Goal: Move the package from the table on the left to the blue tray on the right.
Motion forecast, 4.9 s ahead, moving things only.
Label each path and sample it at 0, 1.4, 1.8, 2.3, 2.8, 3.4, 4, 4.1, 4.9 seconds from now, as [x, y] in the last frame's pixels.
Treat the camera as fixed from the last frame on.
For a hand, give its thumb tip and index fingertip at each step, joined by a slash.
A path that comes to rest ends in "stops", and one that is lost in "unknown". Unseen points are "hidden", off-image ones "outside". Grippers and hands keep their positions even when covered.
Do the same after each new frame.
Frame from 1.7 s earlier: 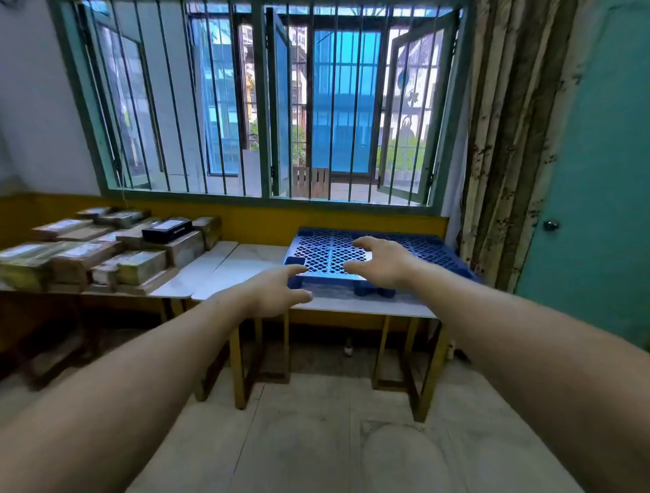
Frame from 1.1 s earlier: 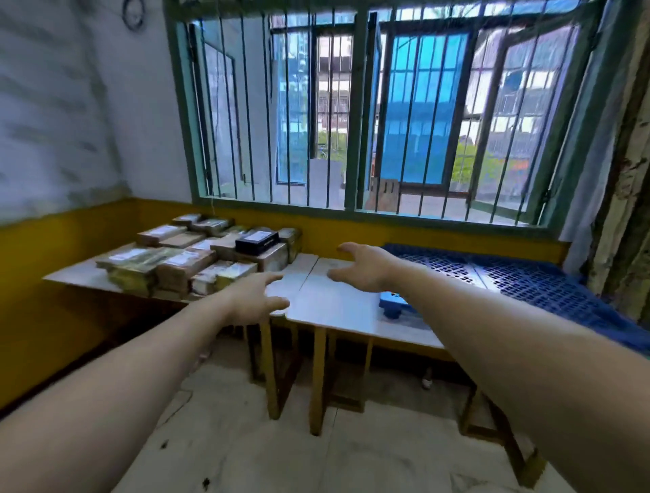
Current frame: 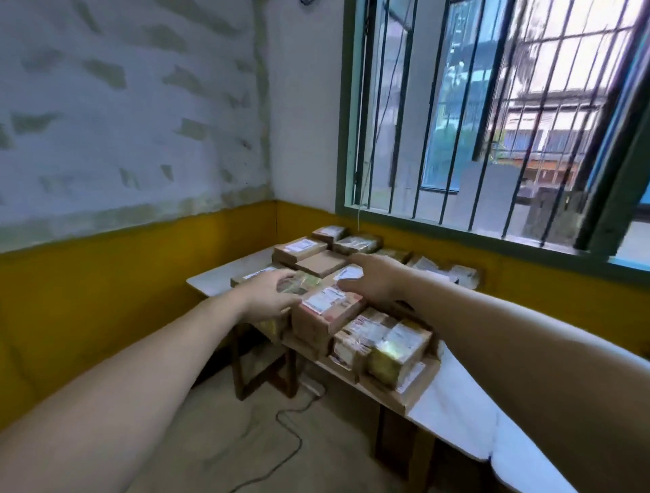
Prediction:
small brown box with white label and blue mark: [329, 234] [329, 234] [329, 234] [330, 226] [328, 194] [419, 234] outside hidden hidden
left hand: [302, 295]/[297, 269] [306, 225]/[309, 221] [317, 233]/[319, 227] [324, 227]/[323, 218] [321, 198]/[324, 185] [391, 235]/[414, 208] outside outside unknown
right hand: [333, 281]/[342, 255] [319, 221]/[331, 218] [325, 228]/[337, 225] [329, 221]/[342, 219] [329, 192]/[344, 184] [423, 221]/[468, 213] unknown

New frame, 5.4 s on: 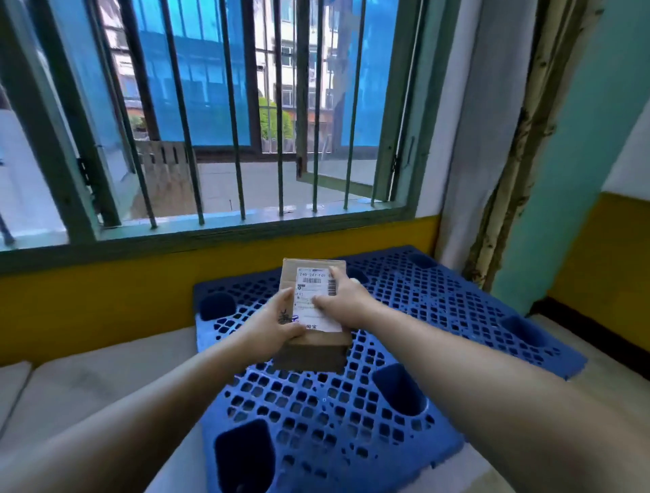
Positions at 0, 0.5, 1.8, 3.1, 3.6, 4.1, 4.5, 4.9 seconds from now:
small brown box with white label and blue mark: [313, 311] [226, 311] [218, 278] stops
left hand: [305, 323]/[291, 284] [221, 315]/[204, 297] outside unknown
right hand: [312, 293]/[331, 263] [223, 298]/[235, 277] [21, 294]/[46, 250] unknown

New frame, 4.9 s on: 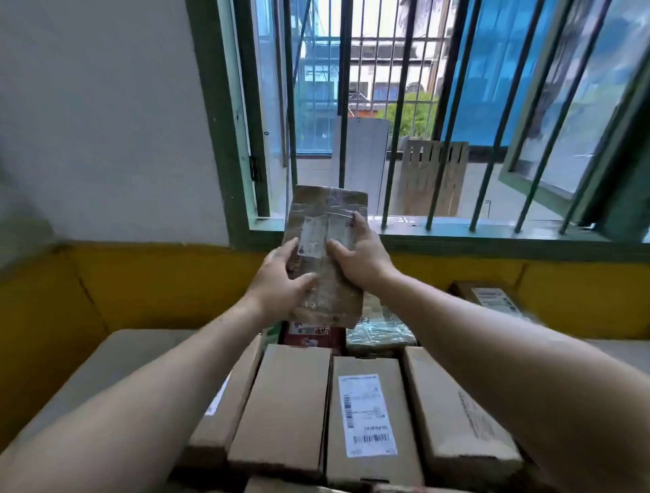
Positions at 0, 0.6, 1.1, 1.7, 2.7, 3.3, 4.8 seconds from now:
brown box wrapped in shiny clear tape: [325, 255] outside hidden hidden hidden outside outside
left hand: [316, 271]/[297, 235] outside unknown
right hand: [323, 239]/[337, 219] outside unknown

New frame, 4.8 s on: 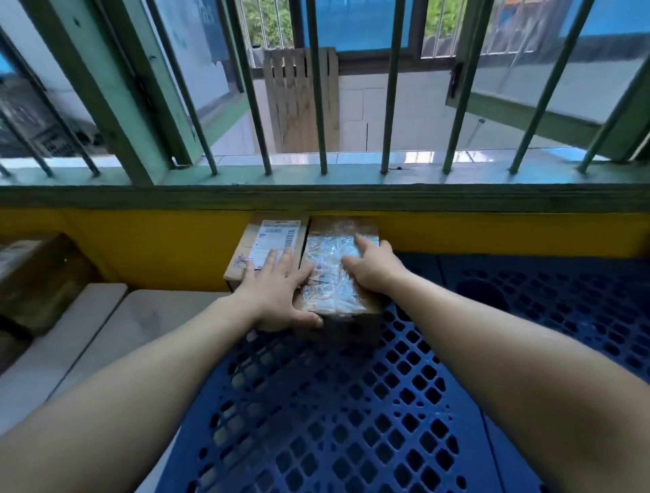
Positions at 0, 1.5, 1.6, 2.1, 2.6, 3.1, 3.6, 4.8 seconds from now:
left hand: [323, 320]/[312, 257] outside outside outside outside outside outside unknown
right hand: [342, 255]/[358, 233] outside outside outside outside outside outside unknown

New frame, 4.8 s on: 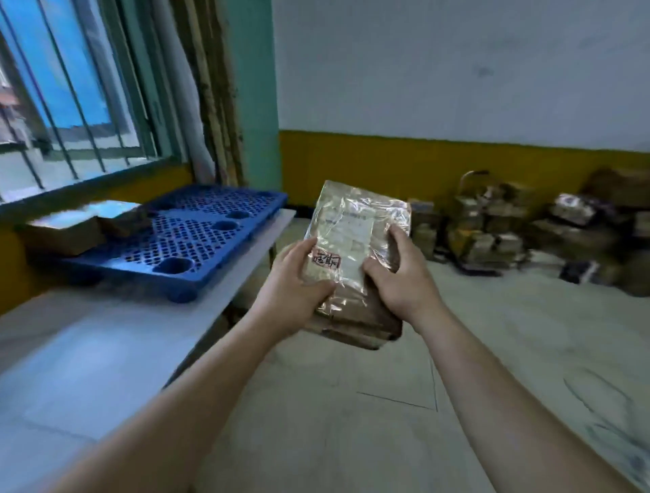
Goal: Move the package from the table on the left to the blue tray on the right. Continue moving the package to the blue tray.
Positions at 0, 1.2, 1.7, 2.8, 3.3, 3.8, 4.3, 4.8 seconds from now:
taped box with yellowish label and red stamp: [352, 262] [360, 175] [285, 168] [160, 208] [141, 207] [142, 201] stops
left hand: [334, 280]/[313, 233] [352, 174]/[345, 155] [287, 164]/[272, 151] [164, 197]/[144, 196] [145, 196]/[125, 198] [136, 191]/[107, 187] [118, 269]/[67, 280] outside
right hand: [365, 255]/[390, 218] [366, 166]/[377, 154] [290, 158]/[292, 146] [162, 191]/[153, 186] [143, 189]/[135, 184] [120, 183]/[101, 184] [111, 257]/[54, 283] outside

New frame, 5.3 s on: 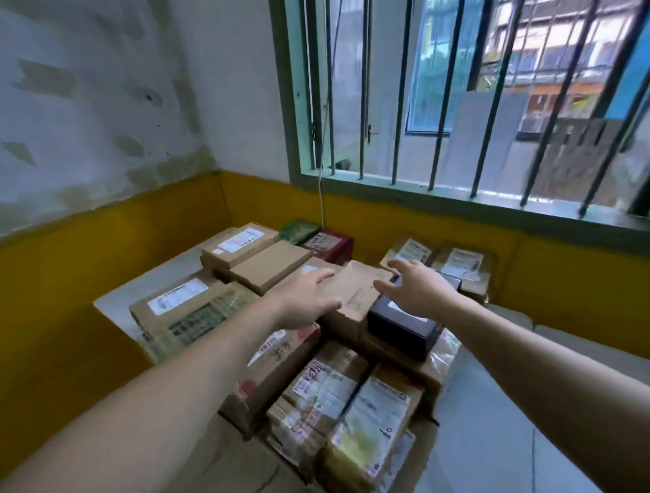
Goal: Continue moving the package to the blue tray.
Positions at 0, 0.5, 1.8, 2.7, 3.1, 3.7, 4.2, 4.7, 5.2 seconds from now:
flat brown box with white label and red-edged sticker: [409, 254] [409, 254] [401, 199] outside hidden hidden hidden hidden hidden
left hand: [342, 296]/[335, 266] [375, 258]/[372, 240] [373, 200]/[374, 179] outside unknown
right hand: [370, 278]/[384, 257] [403, 246]/[423, 239] [409, 190]/[436, 170] unknown

